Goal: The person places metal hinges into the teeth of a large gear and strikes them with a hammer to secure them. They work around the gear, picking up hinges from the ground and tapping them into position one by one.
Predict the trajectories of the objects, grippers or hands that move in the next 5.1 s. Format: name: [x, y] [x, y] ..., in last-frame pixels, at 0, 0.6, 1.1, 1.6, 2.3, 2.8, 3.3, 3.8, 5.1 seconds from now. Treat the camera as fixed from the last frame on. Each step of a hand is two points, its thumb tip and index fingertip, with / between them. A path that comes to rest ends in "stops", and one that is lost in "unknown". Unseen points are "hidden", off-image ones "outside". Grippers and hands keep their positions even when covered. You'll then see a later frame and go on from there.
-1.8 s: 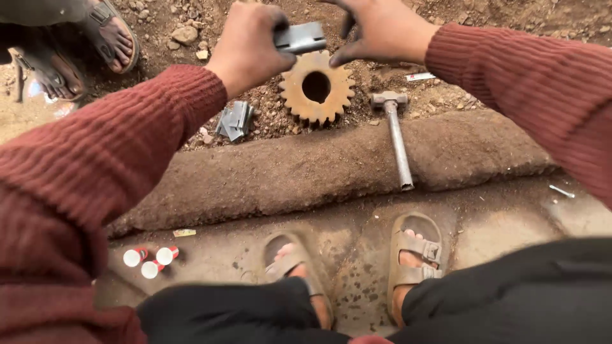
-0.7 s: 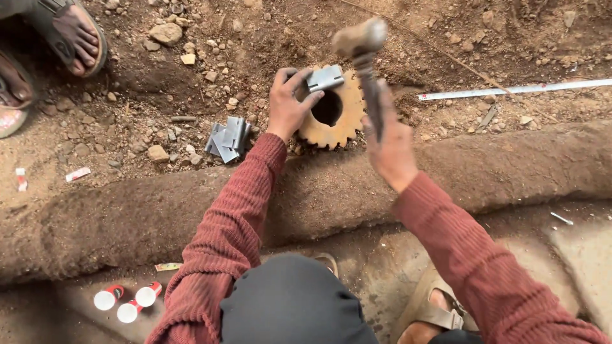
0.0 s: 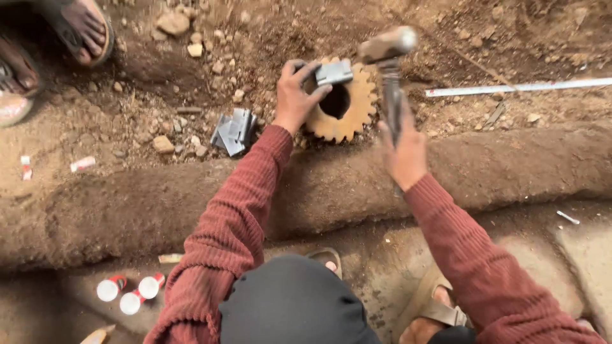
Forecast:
metal-handled hammer: [391, 88] [389, 123] [393, 122] [442, 91] [377, 108] [415, 137] [417, 160] [422, 155] [422, 155]
gray metal hinge: [334, 73] [334, 70] [333, 60] [332, 68] [300, 25] [301, 31] [287, 46] [329, 136] [353, 115]
left hand: [327, 89]/[316, 63] [318, 58]/[352, 34] [332, 88]/[317, 59] [324, 87]/[313, 63] [320, 85]/[309, 64] [274, 35]/[285, 7] [283, 59]/[281, 38] [317, 126]/[323, 111] [351, 137]/[351, 119]
right hand: [380, 124]/[398, 91] [385, 157]/[401, 124] [385, 154]/[402, 121] [412, 115]/[438, 85] [377, 139]/[388, 108] [402, 161]/[415, 134] [417, 176]/[427, 152] [352, 173]/[352, 135] [355, 141]/[359, 135]

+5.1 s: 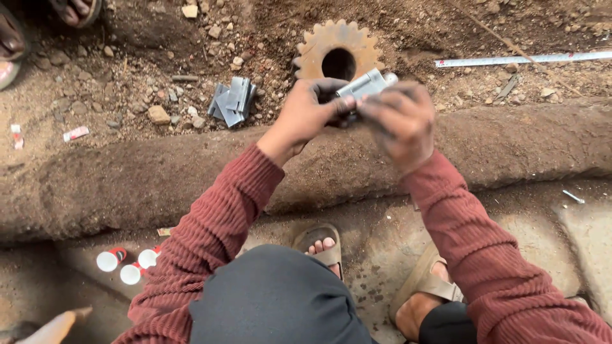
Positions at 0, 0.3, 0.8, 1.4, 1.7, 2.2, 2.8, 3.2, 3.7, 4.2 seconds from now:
metal-handled hammer: [391, 80] [401, 128] [431, 87] [423, 53] [396, 81] [394, 100] [449, 31] [407, 67] [393, 114] [388, 114]
gray metal hinge: [362, 89] [337, 40] [340, 31] [340, 40] [336, 37] [337, 35] [339, 30] [337, 36] [279, 4] outside
left hand: [358, 113]/[358, 95] [331, 48]/[328, 34] [332, 58]/[322, 26] [329, 60]/[321, 35] [328, 64]/[320, 36] [306, 27]/[358, 7] [332, 53]/[323, 20] [331, 55]/[322, 30] [282, 13]/outside [256, 104]/[232, 75]
right hand: [363, 118]/[367, 111] [383, 151]/[410, 117] [420, 116]/[419, 100] [400, 86]/[405, 55] [389, 101]/[399, 81] [392, 115]/[398, 98] [435, 62]/[428, 39] [396, 86]/[401, 73] [386, 132]/[395, 116] [383, 129]/[393, 123]

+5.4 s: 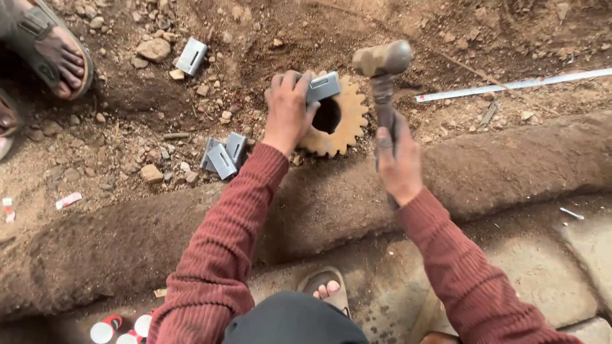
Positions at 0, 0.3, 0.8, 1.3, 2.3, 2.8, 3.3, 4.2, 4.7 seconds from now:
metal-handled hammer: [384, 107] [380, 105] [369, 129] [354, 125] [373, 144] [363, 109] [357, 110] [451, 67] [394, 103]
gray metal hinge: [323, 87] [322, 92] [318, 99] [315, 87] [321, 86] [318, 90] [317, 91] [319, 86] [318, 82]
left hand: [315, 102]/[312, 78] [313, 108]/[307, 56] [313, 105]/[303, 53] [314, 104]/[304, 55] [319, 109]/[313, 82] [318, 104]/[296, 44] [317, 101]/[291, 39] [312, 96]/[286, 37] [317, 95]/[294, 35]
right hand: [382, 130]/[381, 112] [376, 127]/[381, 110] [366, 152]/[375, 152] [365, 144]/[367, 139] [370, 160]/[374, 167] [368, 121]/[371, 130] [378, 117]/[371, 113] [432, 80]/[418, 79] [384, 128]/[385, 135]

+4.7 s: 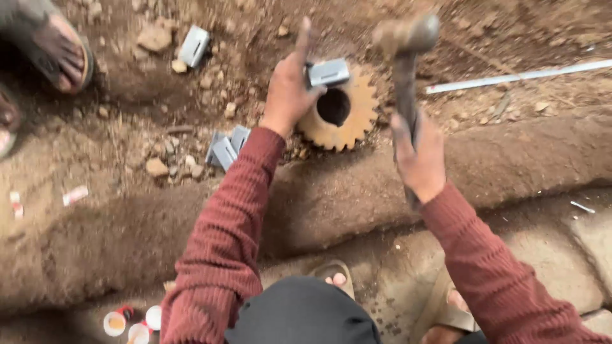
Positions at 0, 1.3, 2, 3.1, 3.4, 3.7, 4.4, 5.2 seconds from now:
metal-handled hammer: [405, 94] [393, 144] [394, 105] [482, 64] [358, 102] [392, 132] [385, 137] [388, 94]
gray metal hinge: [328, 73] [338, 86] [330, 82] [328, 82] [324, 86] [327, 75] [330, 82] [329, 80]
left hand: [324, 86]/[303, 23] [332, 108]/[337, 58] [336, 99]/[314, 76] [321, 97]/[292, 38] [320, 96]/[293, 38] [331, 95]/[305, 42] [318, 85]/[322, 71] [321, 101]/[312, 71]
right hand: [395, 120]/[396, 127] [389, 163]/[396, 173] [390, 129]/[385, 144] [473, 66]/[454, 69] [394, 120]/[377, 128] [393, 144]/[392, 160] [381, 152]/[387, 168] [381, 120]/[382, 132]

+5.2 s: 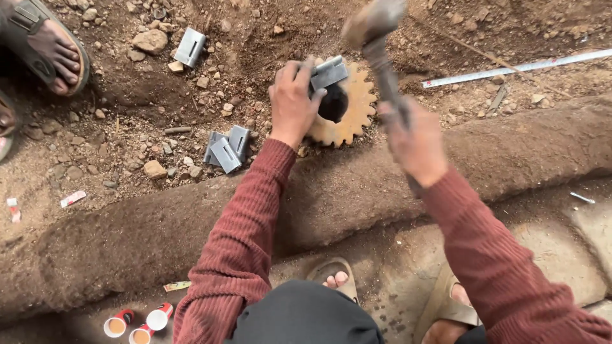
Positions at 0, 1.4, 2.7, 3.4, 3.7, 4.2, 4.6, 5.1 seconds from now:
metal-handled hammer: [387, 84] [409, 103] [395, 141] [487, 105] [424, 82] [384, 97] [406, 166] [401, 168]
gray metal hinge: [328, 73] [296, 49] [334, 76] [330, 79] [329, 75] [329, 73] [336, 91] [361, 200]
left hand: [320, 93]/[311, 64] [305, 77]/[300, 69] [327, 88]/[330, 74] [321, 92]/[306, 46] [316, 91]/[307, 44] [309, 83]/[315, 40] [331, 115]/[327, 87] [358, 205]/[357, 172]
right hand: [381, 110]/[383, 123] [408, 130]/[410, 145] [393, 159]/[405, 169] [392, 124]/[385, 123] [403, 103]/[401, 111] [382, 122]/[384, 131] [402, 185]/[411, 193] [354, 192]/[358, 158]

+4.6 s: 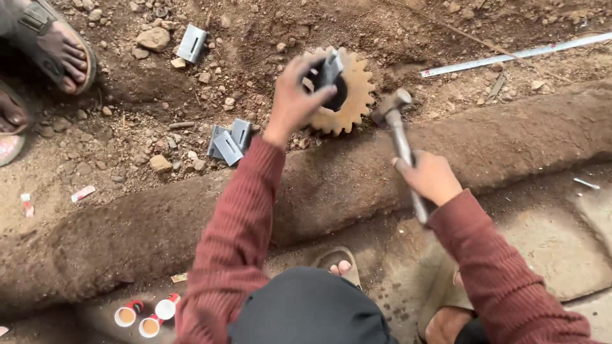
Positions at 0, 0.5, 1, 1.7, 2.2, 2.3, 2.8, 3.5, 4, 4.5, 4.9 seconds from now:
metal-handled hammer: [402, 145] [396, 147] [396, 147] [396, 147] [396, 147] [396, 147] [402, 140] [378, 75] [373, 87] [454, 65] [386, 106]
gray metal hinge: [330, 70] [353, 166] [347, 171] [202, 59] stops
gray metal hinge: [228, 148] [228, 148] [228, 148] [218, 148] [244, 124] [262, 106] [335, 62] [328, 65] [330, 65] [330, 65] [320, 55]
left hand: [327, 94]/[322, 67] [351, 175]/[349, 141] [343, 176]/[342, 147] [226, 146]/[199, 134] [250, 144]/[231, 129] [266, 127]/[248, 108] [328, 80]/[323, 47] [325, 78]/[307, 42] [326, 75]/[308, 41] [324, 78]/[306, 38] [329, 76]/[306, 43]
right hand: [398, 163]/[407, 172] [348, 165]/[351, 130] [347, 162]/[345, 139] [381, 168]/[394, 146] [383, 170]/[389, 141] [385, 170]/[393, 143] [394, 157]/[415, 128] [381, 113]/[385, 123] [386, 116]/[390, 109] [464, 110]/[429, 110] [387, 143]/[393, 153]

